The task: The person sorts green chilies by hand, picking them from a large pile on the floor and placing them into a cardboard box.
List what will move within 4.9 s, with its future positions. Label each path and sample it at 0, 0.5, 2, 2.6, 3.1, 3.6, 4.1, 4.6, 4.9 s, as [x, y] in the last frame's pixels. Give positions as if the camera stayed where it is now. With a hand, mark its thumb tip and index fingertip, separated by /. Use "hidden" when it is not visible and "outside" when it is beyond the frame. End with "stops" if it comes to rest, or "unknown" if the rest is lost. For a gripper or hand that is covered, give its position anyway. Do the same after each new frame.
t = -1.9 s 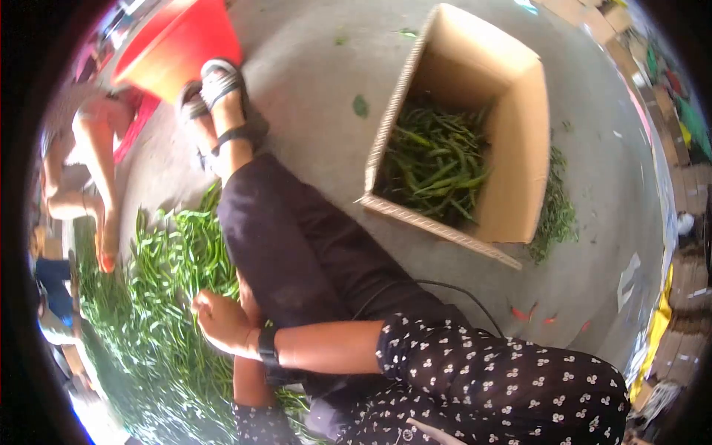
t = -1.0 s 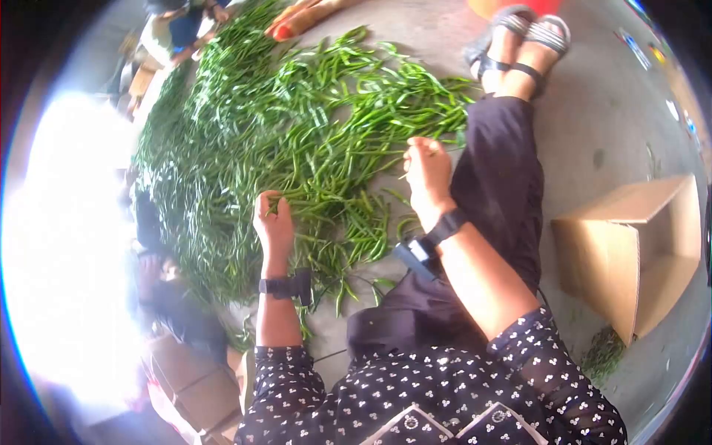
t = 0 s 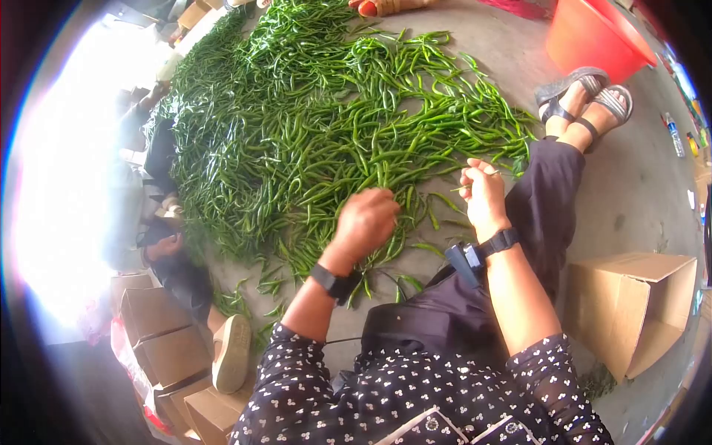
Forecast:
bunch of green chilies: hidden hidden [480, 171] [493, 168] [501, 161] [485, 167] [471, 173] [444, 178] [426, 176]
left hand: [387, 214]/[392, 206] [325, 186]/[319, 179] [445, 139]/[449, 119] [493, 143]/[504, 111] [503, 129]/[507, 109] [373, 124]/[374, 108] [346, 101]/[339, 86] [365, 100]/[362, 97] [402, 150]/[407, 148]
right hand: [469, 169]/[469, 161] [446, 172]/[435, 168] [499, 151]/[486, 149] [511, 147]/[499, 148] [520, 144]/[507, 142] [501, 148]/[491, 148] [483, 154]/[475, 154] [447, 157]/[443, 159] [429, 174]/[422, 170]

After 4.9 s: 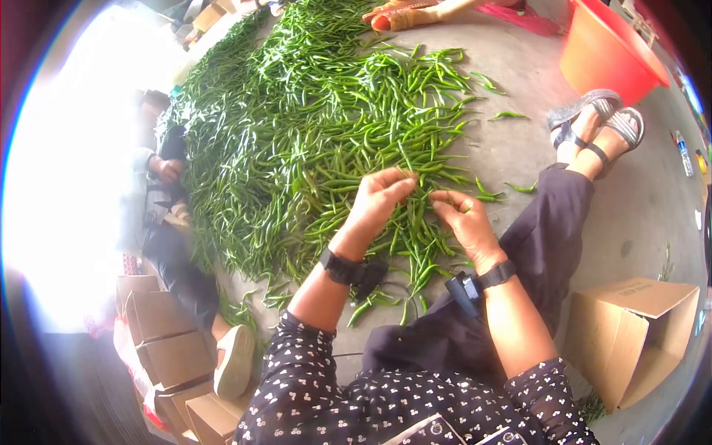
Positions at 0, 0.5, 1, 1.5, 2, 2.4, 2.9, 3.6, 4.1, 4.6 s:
bunch of green chilies: [434, 207] [427, 238] [428, 245] [432, 241] [434, 242] [434, 237] [450, 241] [432, 243] [438, 235] [450, 245]
left hand: [410, 181]/[416, 177] [403, 221]/[401, 226] [309, 267]/[306, 263] [290, 190]/[289, 191] [260, 179]/[260, 176] [276, 167]/[278, 166] [287, 158]/[286, 165] [401, 177]/[404, 180] [312, 321]/[310, 318] [304, 321]/[295, 312]
right hand: [436, 205]/[430, 200] [420, 245]/[425, 244] [423, 229]/[426, 236] [430, 220]/[429, 229] [432, 221]/[432, 227] [431, 217]/[432, 224] [440, 215]/[441, 224] [417, 245]/[425, 251] [423, 228]/[425, 236] [437, 217]/[429, 218]

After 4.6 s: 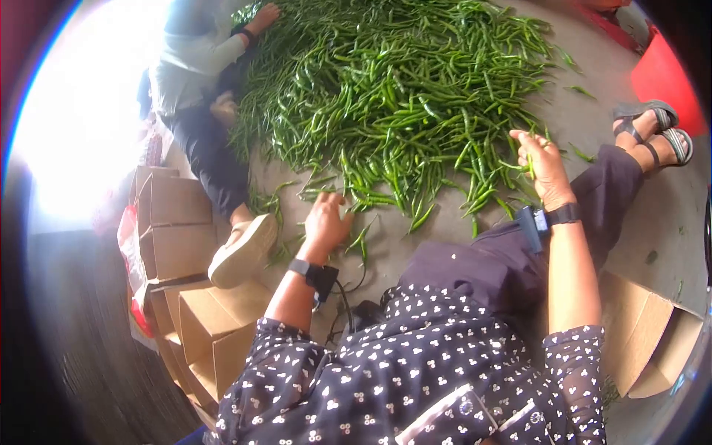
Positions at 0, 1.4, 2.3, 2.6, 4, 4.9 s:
bunch of green chilies: [526, 166] [524, 168] [522, 161] [528, 160] [560, 147] [560, 151]
green chili: hidden [363, 181] [458, 117] [519, 137] hidden hidden
left hand: [346, 216]/[338, 206] [370, 185]/[366, 179] [464, 127]/[464, 112] [509, 151]/[523, 127] [563, 207]/[574, 193] [541, 157]/[549, 148]
right hand: [521, 134]/[512, 135] [512, 139]/[505, 141] [507, 141]/[501, 142] [514, 138]/[511, 143] [575, 131]/[567, 131] [577, 136]/[570, 136]

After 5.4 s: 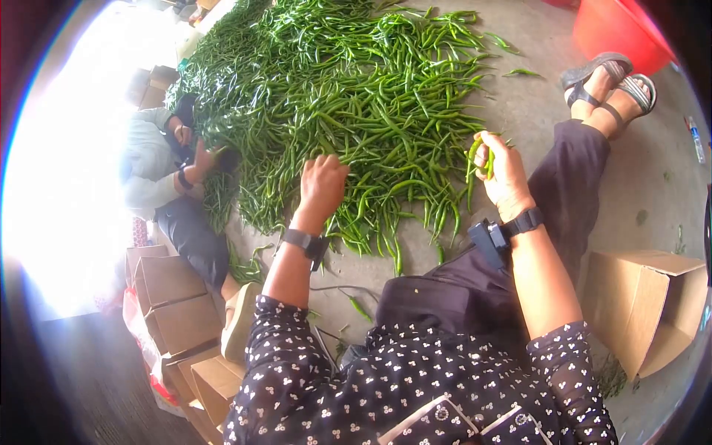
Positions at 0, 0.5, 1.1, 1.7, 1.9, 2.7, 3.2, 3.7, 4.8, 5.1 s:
bunch of green chilies: [481, 159] [478, 162] [471, 176] [470, 179] [478, 178] [479, 164] [477, 166] [477, 168] [473, 187] [476, 172]
green chili: hidden hidden [397, 164] [443, 169] hidden hidden hidden hidden hidden hidden
small handful of green chilies: hidden hidden hidden hidden hidden [455, 207] [351, 128] hidden hidden hidden
a few green chilies: hidden hidden hidden hidden hidden hidden hidden [362, 219] [437, 147] [448, 156]
left hand: [339, 173]/[345, 168] [336, 186]/[335, 178] [397, 169]/[399, 153] [449, 185]/[438, 179] [426, 169]/[413, 165] [450, 229]/[473, 209] [342, 137]/[343, 121] [365, 224]/[356, 224] [423, 147]/[424, 152] [437, 157]/[438, 155]
right hand: [485, 133]/[479, 138] [479, 137]/[473, 143] [463, 150]/[456, 153] [448, 163]/[446, 156] [460, 149]/[456, 147] [475, 136]/[471, 137] [473, 137]/[468, 138] [470, 139]/[471, 141] [450, 155]/[444, 162] [462, 144]/[450, 144]

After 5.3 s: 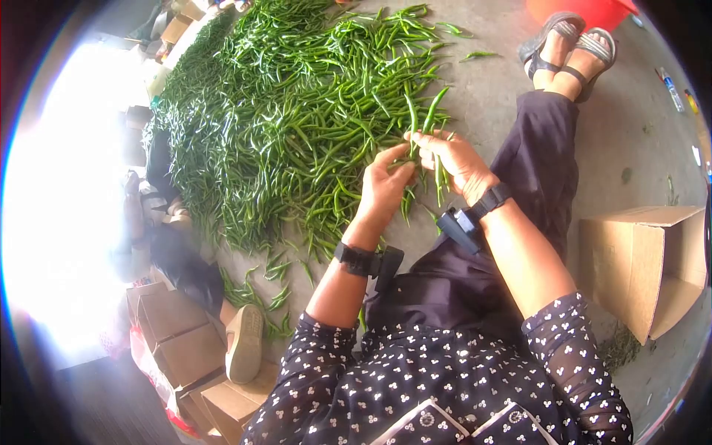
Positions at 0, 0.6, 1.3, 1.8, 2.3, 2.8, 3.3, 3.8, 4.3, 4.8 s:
bunch of green chilies: [435, 158] [427, 155] [438, 133] [433, 139] [405, 179] [418, 172] [438, 159] [440, 165] [439, 167] [434, 169]
a few green chilies: [403, 161] [411, 162] [418, 132] [386, 126] hidden hidden hidden hidden hidden hidden
left hand: [407, 159]/[407, 148] [412, 170]/[410, 180] [416, 134]/[423, 142] [380, 127]/[387, 131] [372, 161]/[351, 142] [356, 135]/[357, 133] [379, 178]/[383, 174] [359, 177]/[371, 166] [363, 168]/[371, 162] [346, 142]/[349, 147]
right hand: [417, 136]/[406, 138] [409, 144]/[410, 149] [425, 123]/[423, 124] [426, 120]/[426, 124] [390, 173]/[393, 171] [398, 172]/[397, 170] [433, 125]/[427, 126] [431, 132]/[424, 131] [428, 137]/[422, 136] [417, 143]/[410, 141]

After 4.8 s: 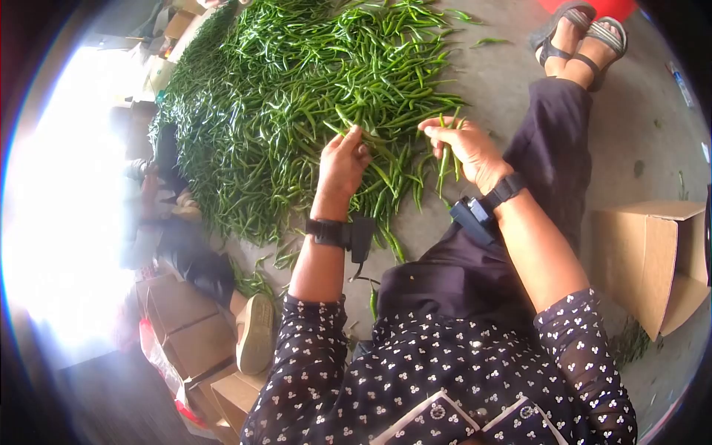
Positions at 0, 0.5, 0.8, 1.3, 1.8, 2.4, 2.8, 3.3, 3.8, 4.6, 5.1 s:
bunch of green chilies: [447, 155] [435, 160] [444, 154] [453, 143] [452, 142] [454, 145] [453, 144] [450, 148] [447, 146] [442, 145] [438, 143]
long green chili: [349, 122] [401, 131] [406, 116] [437, 103] hidden hidden hidden hidden hidden hidden hidden
large pile of green chilies: [306, 106] [306, 106] [306, 106] [306, 106] [306, 106] [306, 106] [306, 106] [306, 106] [306, 106] [306, 106] [263, 84]
left hand: [356, 127]/[359, 133] [391, 134]/[400, 137] [336, 135]/[319, 129] [407, 210]/[418, 182] [261, 276]/[249, 268] [257, 319]/[253, 307] [301, 341]/[296, 340] [281, 257]/[270, 253] [249, 270]/[244, 276] [366, 254]/[336, 211] [368, 120]/[322, 93]
right hand: [429, 128]/[422, 126] [412, 152]/[412, 147] [420, 135]/[416, 137] [450, 107]/[445, 115] [444, 110]/[438, 119] [441, 112]/[439, 120] [440, 114]/[437, 120] [437, 114]/[436, 123] [436, 110]/[436, 121] [433, 108]/[431, 119] [432, 108]/[428, 117]

